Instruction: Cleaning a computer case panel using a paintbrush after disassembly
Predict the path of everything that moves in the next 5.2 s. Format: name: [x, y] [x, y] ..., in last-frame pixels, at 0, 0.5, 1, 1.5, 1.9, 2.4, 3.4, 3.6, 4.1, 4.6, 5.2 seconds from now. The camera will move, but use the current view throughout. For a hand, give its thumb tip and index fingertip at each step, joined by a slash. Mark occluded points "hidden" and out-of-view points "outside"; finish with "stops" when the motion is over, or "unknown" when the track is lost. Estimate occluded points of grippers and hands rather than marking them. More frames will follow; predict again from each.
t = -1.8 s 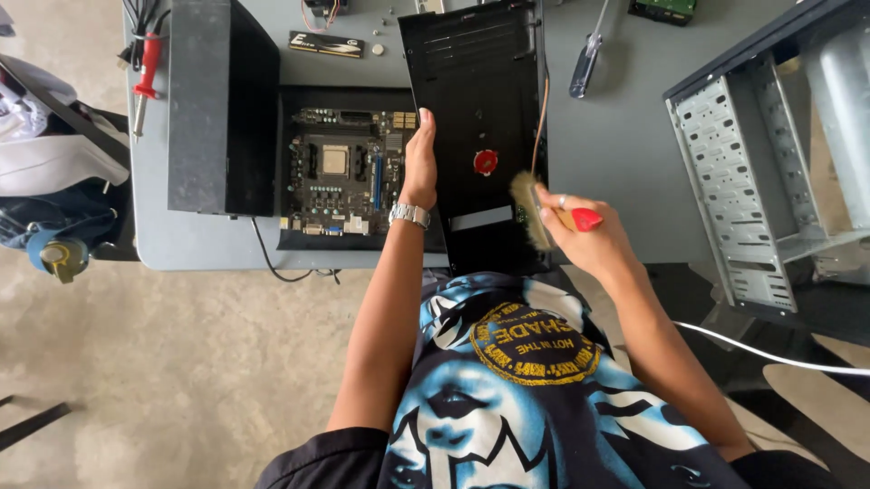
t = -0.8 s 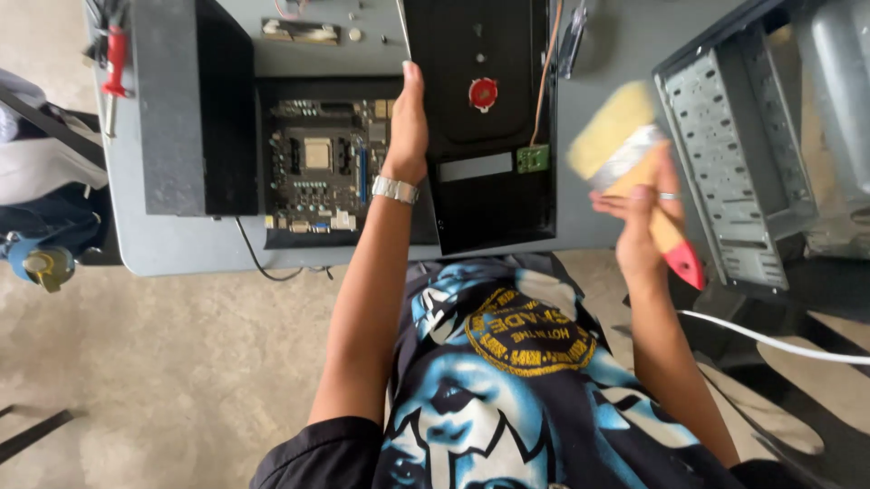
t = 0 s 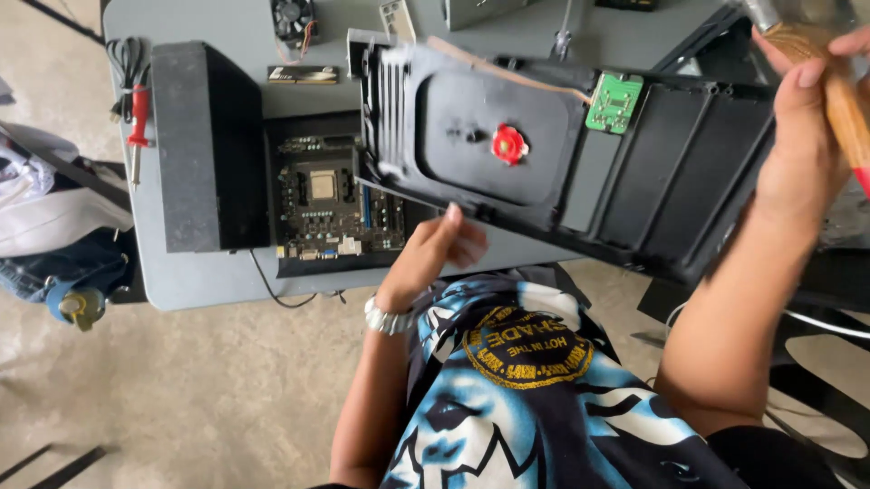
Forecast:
black computer case panel: [557, 160] [617, 221] [503, 157] [465, 162] [469, 162] [471, 178] [478, 166] [477, 175] [460, 163] stops
wooden paintbrush with red tip: [829, 88] [700, 97] [798, 25] [547, 155] [516, 133] [463, 126] [433, 182] [446, 179] [452, 224] [453, 216] [456, 232]
left hand: [455, 208]/[485, 247] [585, 175]/[583, 161] [431, 95]/[431, 134] [369, 96]/[380, 87] [358, 22]/outside [300, 64]/[393, 19] [346, 61]/[400, 50] [347, 64]/[398, 48] [347, 65]/[380, 56] [361, 64]/[391, 55] [357, 67]/[391, 57]
right hand: [808, 61]/[829, 43] [653, 151]/[688, 100] [801, 80]/outside [537, 159]/[542, 128] [488, 137]/[512, 110] [445, 125]/[455, 107] [424, 201]/[417, 158] [430, 196]/[439, 142] [441, 228]/[429, 191] [449, 234]/[443, 198] [448, 234]/[441, 204]

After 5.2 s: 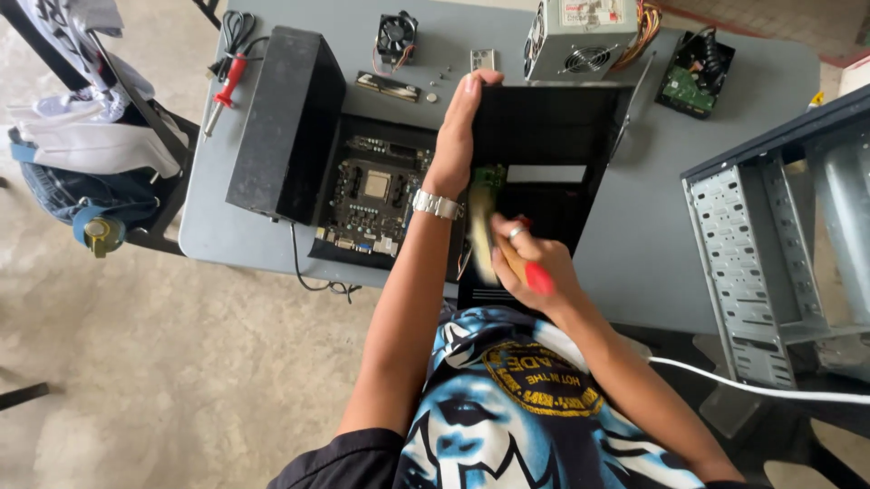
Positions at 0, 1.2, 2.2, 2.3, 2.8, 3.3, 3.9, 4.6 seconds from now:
wooden paintbrush with red tip: [506, 250] [509, 237] [508, 263] [510, 244] [506, 270] [517, 244] [527, 246] [548, 197]
left hand: [475, 84]/[502, 85] [477, 77]/[504, 75] [466, 77]/[495, 77] [468, 81]/[497, 81] [471, 82]/[498, 82] [467, 81]/[496, 82] [467, 83]/[494, 85] [446, 90]/[502, 85]
right hand: [498, 249]/[499, 221] [498, 227]/[503, 219] [493, 262]/[497, 251] [498, 255]/[501, 235] [497, 266]/[501, 259] [507, 251]/[510, 237] [512, 239]/[516, 223] [527, 194]/[532, 180]

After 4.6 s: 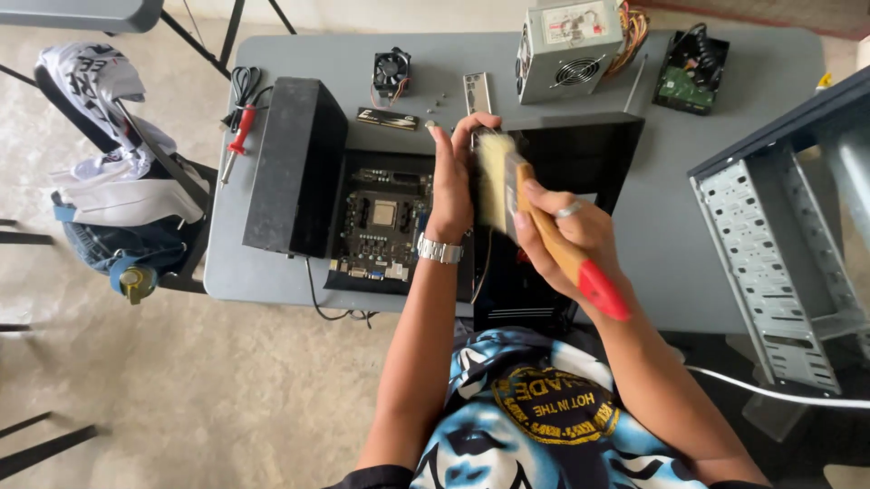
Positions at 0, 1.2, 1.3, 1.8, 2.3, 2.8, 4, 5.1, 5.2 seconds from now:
black computer case panel: [544, 220] [554, 214] [555, 213] [538, 211] [538, 216] [532, 210] [542, 200] [540, 203] [534, 200]
wooden paintbrush with red tip: [541, 217] [548, 211] [530, 224] [557, 212] [628, 207] [622, 216] [619, 234] [535, 254] [529, 251]
left hand: [433, 125]/[487, 114] [467, 121]/[500, 116] [454, 119]/[497, 114] [439, 127]/[476, 122] [454, 135]/[484, 129] [471, 127]/[496, 120] [474, 108]/[499, 108] stops
right hand: [519, 217]/[524, 202] [524, 213]/[518, 203] [500, 230]/[488, 236] [532, 219]/[533, 223] [590, 203]/[585, 185] [607, 209]/[595, 206] [603, 229]/[595, 226] [525, 254]/[509, 252] [512, 252]/[497, 255]

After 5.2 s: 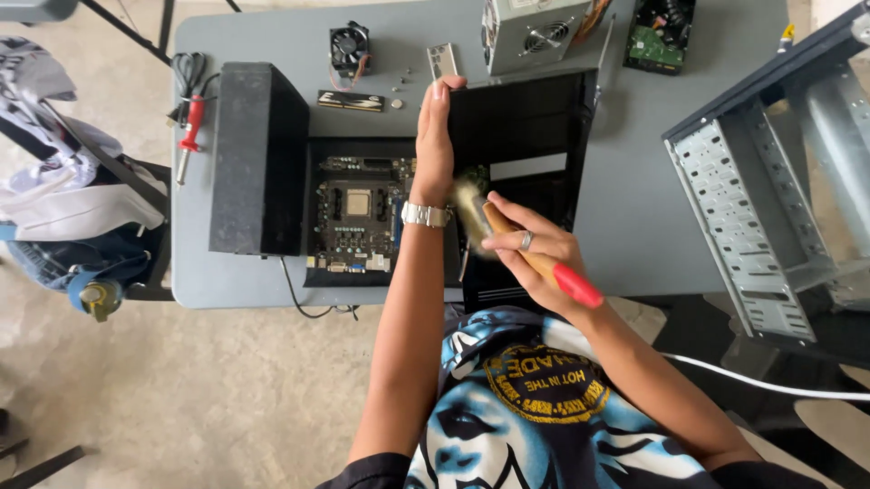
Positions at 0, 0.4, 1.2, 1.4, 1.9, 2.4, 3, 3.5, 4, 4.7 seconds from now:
wooden paintbrush with red tip: [517, 239] [539, 211] [522, 188] [576, 154] [593, 160] [589, 174] [594, 190] [583, 161] [559, 146] [517, 168]
left hand: [441, 92]/[466, 88] [437, 95]/[460, 89] [446, 93]/[467, 86] [435, 98]/[458, 93] [451, 98]/[472, 94] [432, 97]/[457, 95] [424, 92]/[451, 90] [422, 96]/[446, 90] [416, 93]/[452, 82] [387, 98]/[453, 84]
right hand: [500, 242]/[484, 246] [529, 211]/[514, 210] [507, 190]/[496, 194] [563, 163]/[549, 168] [582, 167]/[571, 171] [571, 165]/[568, 138] [583, 180]/[594, 168] [589, 156]/[600, 147] [570, 135]/[581, 130] [505, 173]/[499, 156]

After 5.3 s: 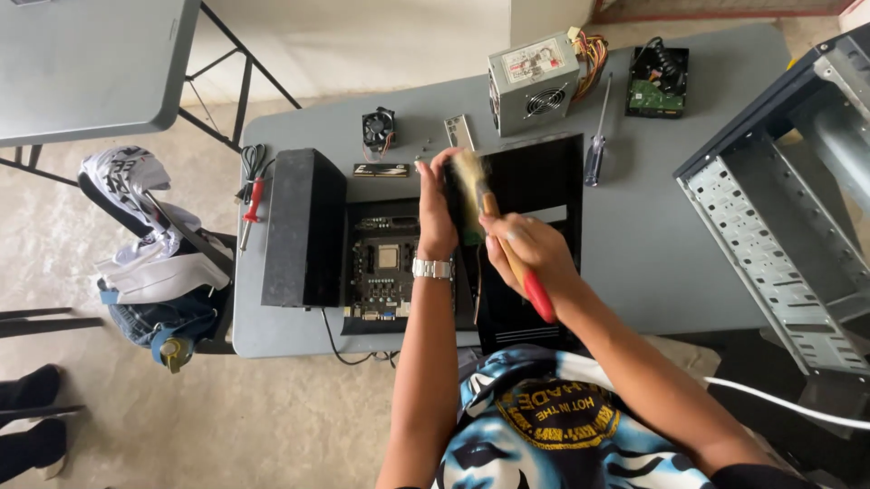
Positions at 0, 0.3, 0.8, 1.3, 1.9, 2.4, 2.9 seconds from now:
wooden paintbrush with red tip: [498, 231] [491, 221] [505, 205] [534, 210] [563, 203] [582, 255] [578, 272]
left hand: [418, 163]/[456, 150] [417, 163]/[449, 152] [423, 161]/[453, 151] [436, 160]/[455, 152] stops
right hand: [488, 239]/[485, 233] [477, 224]/[480, 223] [495, 216]/[494, 213] [521, 212]/[521, 209] [554, 207]/[549, 206] [568, 248]/[566, 250] [569, 268]/[562, 266]

